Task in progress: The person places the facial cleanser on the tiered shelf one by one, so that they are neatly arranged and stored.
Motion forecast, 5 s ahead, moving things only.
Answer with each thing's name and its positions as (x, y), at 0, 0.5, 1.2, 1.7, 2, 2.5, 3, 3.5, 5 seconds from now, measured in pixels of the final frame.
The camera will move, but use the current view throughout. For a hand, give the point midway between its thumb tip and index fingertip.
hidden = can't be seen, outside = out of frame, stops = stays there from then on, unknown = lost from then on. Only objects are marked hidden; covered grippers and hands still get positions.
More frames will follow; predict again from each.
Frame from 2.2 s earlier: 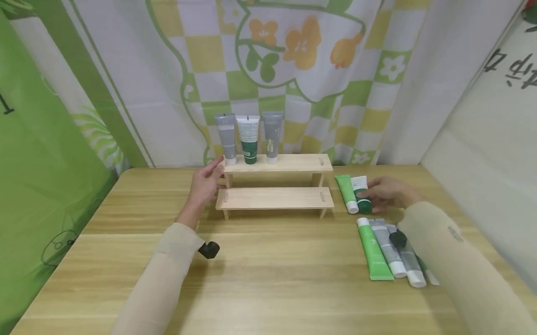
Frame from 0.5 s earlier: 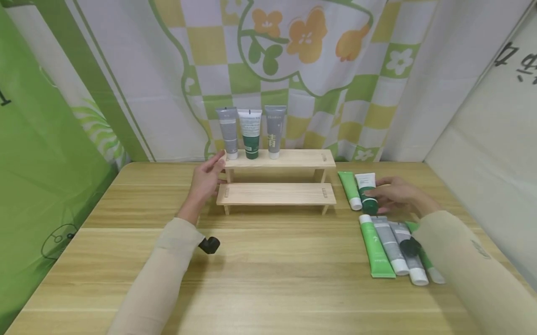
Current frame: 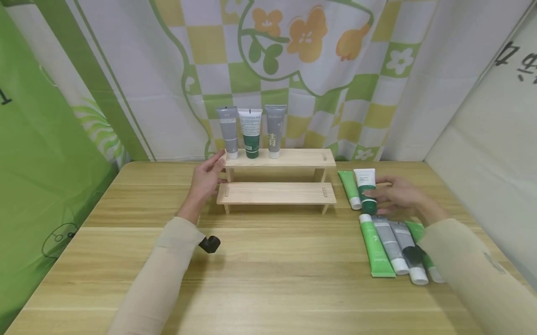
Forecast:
white and dark green cleanser tube: (367, 191) (353, 185) (324, 169) (309, 148) (305, 140) (302, 134) (297, 134) stops
right hand: (370, 188) (357, 183) (330, 168) (314, 149) (311, 142) (307, 135) (303, 136) (301, 135) (340, 156)

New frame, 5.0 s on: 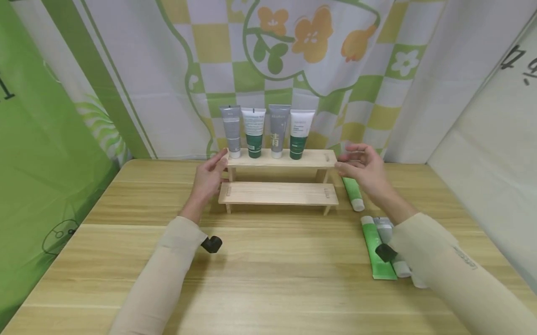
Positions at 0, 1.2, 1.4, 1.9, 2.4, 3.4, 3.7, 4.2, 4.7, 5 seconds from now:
light green cleanser tube: (353, 193) (353, 193) (353, 193) (354, 190) (352, 189) (352, 189) (353, 187) (359, 175) (361, 168) (357, 163)
right hand: (343, 157) (363, 183) (362, 185) (359, 189) (356, 190) (357, 190) (358, 187) (363, 177) (364, 171) (360, 167)

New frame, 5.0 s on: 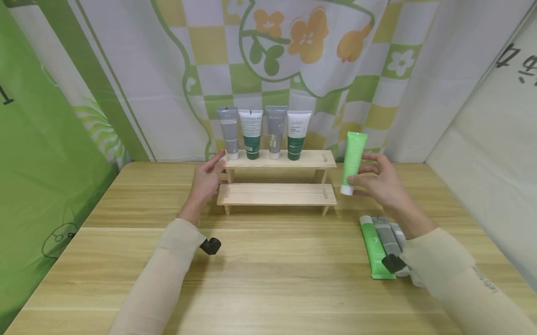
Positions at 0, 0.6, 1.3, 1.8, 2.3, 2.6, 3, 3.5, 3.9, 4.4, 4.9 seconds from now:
light green cleanser tube: (352, 163) (340, 150) (329, 135) (323, 133) stops
right hand: (358, 166) (345, 154) (333, 140) (327, 139) (327, 144) (339, 150) (361, 167) (393, 201) (412, 214) (422, 225) (432, 236)

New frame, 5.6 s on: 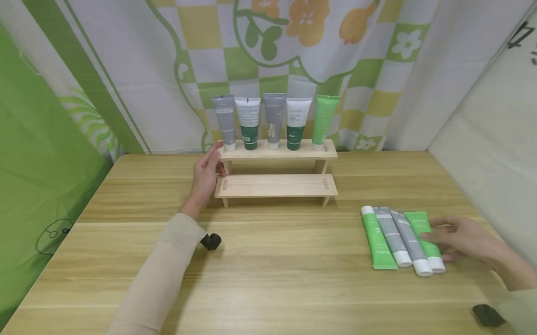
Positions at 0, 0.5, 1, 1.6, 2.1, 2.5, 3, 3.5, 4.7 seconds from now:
light green cleanser tube: (426, 241) (423, 241) (425, 240) (420, 226) (393, 214) (362, 205) (321, 195) (294, 183) (239, 167)
right hand: (427, 227) (428, 227) (429, 225) (423, 211) (396, 199) (364, 192) (327, 185) (299, 176) (245, 162)

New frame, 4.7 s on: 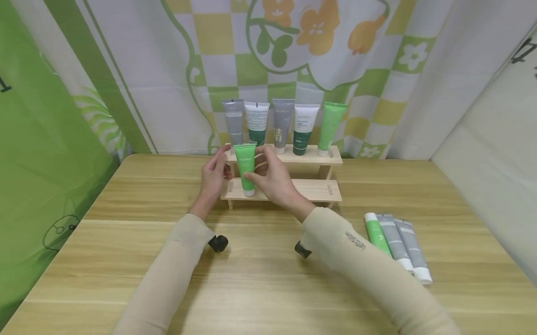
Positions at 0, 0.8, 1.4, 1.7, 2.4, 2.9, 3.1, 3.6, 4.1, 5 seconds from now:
gray cleanser tube: (414, 250) (414, 250) (414, 250) (414, 250) (414, 250) (414, 250) (414, 250) (414, 250) (414, 250) (430, 251)
right hand: (252, 165) (251, 165) (256, 173) (266, 181) (313, 195) (362, 206) (384, 214) (419, 231) (429, 240) (410, 235)

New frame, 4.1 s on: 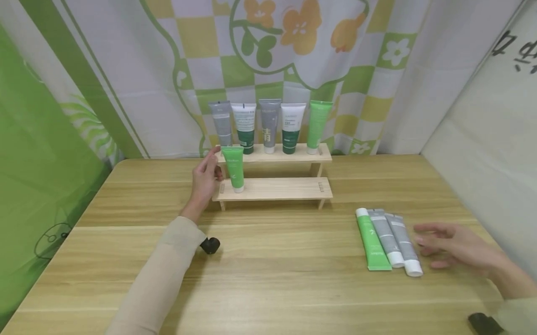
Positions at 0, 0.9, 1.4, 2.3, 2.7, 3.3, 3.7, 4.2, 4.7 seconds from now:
gray cleanser tube: (404, 245) (396, 241) (394, 239) (389, 237) (371, 231) (328, 213) (302, 192) (277, 172) (261, 165)
right hand: (419, 233) (400, 229) (402, 228) (399, 225) (385, 217) (349, 201) (320, 185) (288, 168) (272, 161)

